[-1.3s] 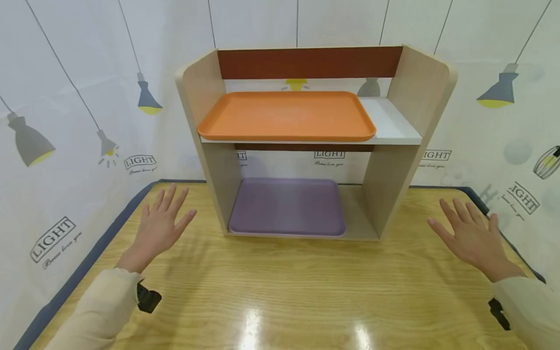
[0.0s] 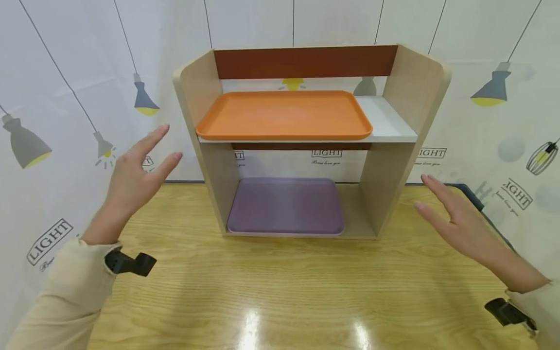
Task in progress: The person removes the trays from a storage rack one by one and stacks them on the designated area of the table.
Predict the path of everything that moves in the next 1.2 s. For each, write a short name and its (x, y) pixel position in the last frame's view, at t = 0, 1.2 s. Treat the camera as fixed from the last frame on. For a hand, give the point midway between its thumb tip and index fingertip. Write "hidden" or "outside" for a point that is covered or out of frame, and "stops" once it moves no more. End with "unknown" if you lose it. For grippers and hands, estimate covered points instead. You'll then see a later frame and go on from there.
left hand: (180, 142) (192, 105)
right hand: (413, 190) (387, 144)

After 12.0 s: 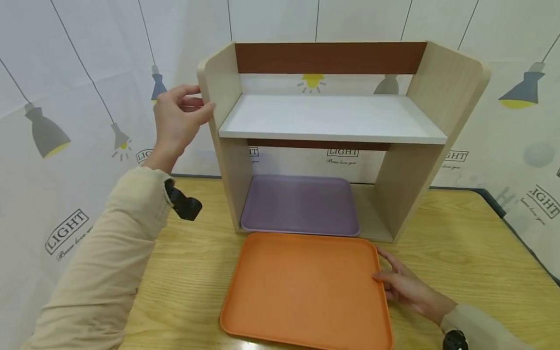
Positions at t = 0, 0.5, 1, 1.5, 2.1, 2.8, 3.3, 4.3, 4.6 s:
purple plastic tray: (300, 204) (300, 204) (300, 204) (300, 204) (300, 204) (300, 206) (303, 213) (309, 224) (309, 223)
right hand: (370, 256) (368, 254) (364, 254) (367, 246) (360, 218) (352, 222) (355, 234) (356, 249) (368, 234)

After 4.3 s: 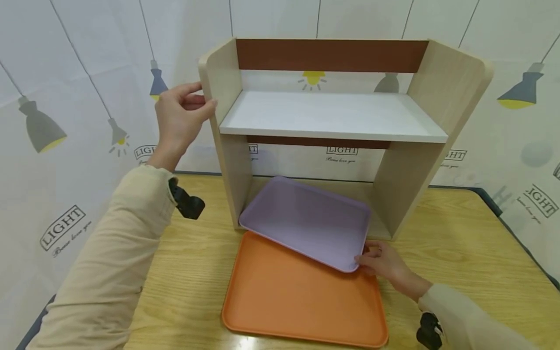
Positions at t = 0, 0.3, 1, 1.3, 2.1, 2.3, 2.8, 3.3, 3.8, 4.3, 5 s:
purple plastic tray: (309, 222) (308, 221) (309, 223) (310, 226) (311, 233) (311, 233) (311, 235) (313, 234) (312, 234) (317, 237) (317, 265)
right hand: (355, 247) (367, 232) (363, 228) (363, 235) (368, 240) (371, 234) (367, 236) (373, 231) (374, 227) (377, 229) (377, 235)

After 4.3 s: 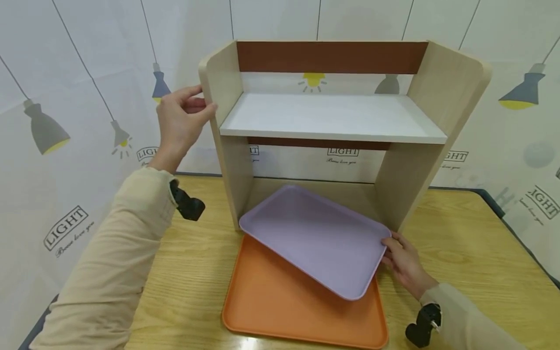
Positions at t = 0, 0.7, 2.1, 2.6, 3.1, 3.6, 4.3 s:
purple plastic tray: (318, 239) (317, 266) (308, 282) stops
right hand: (378, 231) (378, 236) (363, 239) (363, 239) (362, 241) (360, 244) (370, 244)

